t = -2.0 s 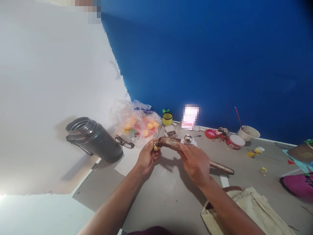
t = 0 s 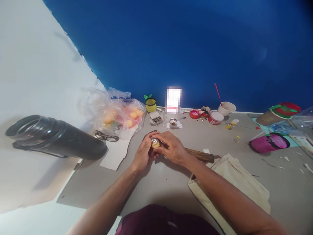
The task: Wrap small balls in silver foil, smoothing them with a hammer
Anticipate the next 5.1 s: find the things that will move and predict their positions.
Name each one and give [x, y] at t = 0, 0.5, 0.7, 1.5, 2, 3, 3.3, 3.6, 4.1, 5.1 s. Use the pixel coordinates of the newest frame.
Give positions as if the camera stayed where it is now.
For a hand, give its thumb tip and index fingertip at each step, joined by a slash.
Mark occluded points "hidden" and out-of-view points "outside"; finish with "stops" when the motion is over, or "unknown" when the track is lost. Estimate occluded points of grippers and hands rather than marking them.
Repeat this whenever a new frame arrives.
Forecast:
small yellow ball partly covered in silver: [156, 144] [156, 142] [157, 143] [157, 141] [157, 141] [155, 138] [153, 138] [154, 137] [152, 140] [146, 136]
left hand: [150, 136]/[158, 133] [153, 138]/[158, 133] [156, 139]/[158, 133] [154, 139]/[156, 133] [154, 138]/[156, 133] [158, 142]/[154, 133] [158, 143]/[153, 134] [152, 139]/[157, 133] [145, 133]/[158, 141] [150, 137]/[150, 131]
right hand: [152, 149]/[150, 139] [154, 147]/[150, 139] [152, 150]/[150, 138] [152, 147]/[150, 136] [153, 146]/[148, 137] [162, 138]/[159, 140] [160, 141]/[159, 143] stops

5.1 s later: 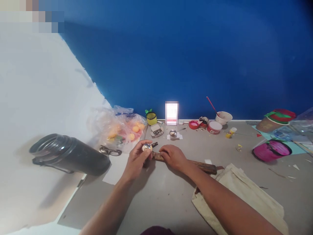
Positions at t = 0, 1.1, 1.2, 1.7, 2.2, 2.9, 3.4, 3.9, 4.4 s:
small yellow ball partly covered in silver: [147, 148] hidden hidden hidden [157, 144] [156, 146] [157, 148] stops
left hand: [151, 148]/[152, 143] [157, 131]/[158, 135] [157, 130]/[159, 134] [160, 130]/[161, 133] [160, 142]/[163, 145] [159, 150]/[158, 142] [161, 152]/[158, 143] stops
right hand: [163, 153]/[160, 154] [163, 151]/[161, 154] [163, 151]/[161, 153] [163, 152]/[161, 153] [165, 141]/[163, 145] [166, 143]/[166, 144] [163, 149]/[164, 149] [162, 152]/[162, 151] [162, 152]/[163, 152]

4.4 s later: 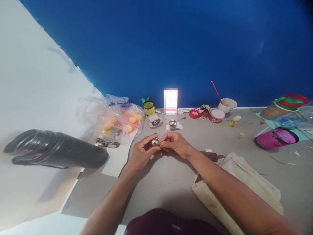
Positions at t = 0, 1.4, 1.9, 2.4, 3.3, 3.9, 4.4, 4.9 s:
wooden-handled claw hammer: [208, 156] [208, 156] [177, 144] [169, 135] [173, 142] [178, 154] [193, 160] [193, 160]
small yellow ball partly covered in silver: [155, 142] [152, 140] [127, 139] [134, 146] [138, 147] [135, 151] [149, 151] [152, 148]
left hand: [159, 147]/[158, 136] [157, 145]/[154, 134] [132, 143]/[129, 134] [138, 149]/[137, 141] [143, 152]/[142, 143] [134, 151]/[139, 143] [149, 151]/[149, 143] [153, 149]/[151, 145]
right hand: [160, 145]/[161, 144] [161, 142]/[162, 142] [164, 144]/[162, 140] [165, 138]/[164, 135] [163, 141]/[160, 137] [162, 152]/[161, 150] [152, 153]/[149, 146] [153, 152]/[148, 145]

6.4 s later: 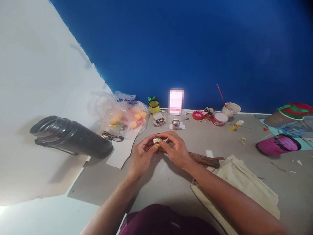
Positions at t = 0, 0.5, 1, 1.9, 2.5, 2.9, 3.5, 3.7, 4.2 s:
small yellow ball partly covered in silver: [157, 141] [157, 142] [156, 138] hidden hidden [159, 132] [159, 134] [157, 134] [158, 141]
left hand: [160, 144]/[159, 136] [161, 144]/[161, 137] [159, 139]/[156, 136] [161, 121]/[162, 124] [160, 117]/[160, 120] [165, 133]/[166, 128] [167, 137]/[166, 129] [162, 140]/[162, 129] [160, 145]/[163, 137]
right hand: [160, 141]/[156, 138] [160, 141]/[155, 138] [162, 138]/[159, 139] [163, 143]/[160, 144] [163, 144]/[160, 144] [167, 130]/[166, 130] [167, 134]/[166, 131] [170, 131]/[168, 129] [164, 138]/[164, 139]

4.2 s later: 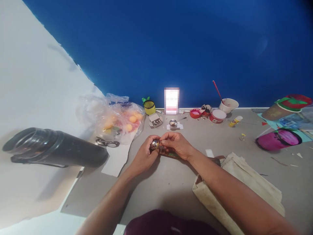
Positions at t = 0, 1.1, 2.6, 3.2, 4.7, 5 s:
wooden-handled claw hammer: [172, 155] [172, 155] [183, 146] [176, 137] [179, 150] [179, 150]
small yellow ball partly covered in silver: [155, 144] [156, 146] [134, 136] [143, 137] hidden hidden
left hand: [158, 149]/[161, 140] [158, 150]/[162, 142] [140, 139]/[138, 130] [149, 141]/[148, 134] [156, 123]/[157, 126] [157, 122]/[157, 126]
right hand: [161, 142]/[161, 142] [159, 146]/[159, 145] [167, 143]/[166, 141] [167, 136]/[166, 131] [162, 151]/[162, 148] [162, 152]/[162, 148]

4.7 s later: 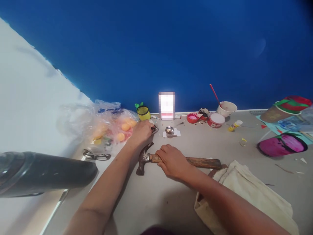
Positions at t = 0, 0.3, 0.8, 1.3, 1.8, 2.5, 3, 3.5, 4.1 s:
left hand: [151, 130]/[152, 134] [152, 129]/[153, 133] [153, 128]/[155, 131] [152, 129]/[154, 132] [151, 128]/[153, 130] [150, 124]/[150, 126] [151, 125]/[151, 127] [154, 124]/[154, 127] [157, 149]/[155, 153]
right hand: [159, 163]/[159, 158] [159, 164]/[159, 158] [158, 163]/[158, 158] [159, 164]/[158, 158] [159, 164]/[158, 158] [159, 164]/[158, 158] [159, 164]/[158, 157] [159, 163]/[158, 158] [157, 153]/[159, 153]

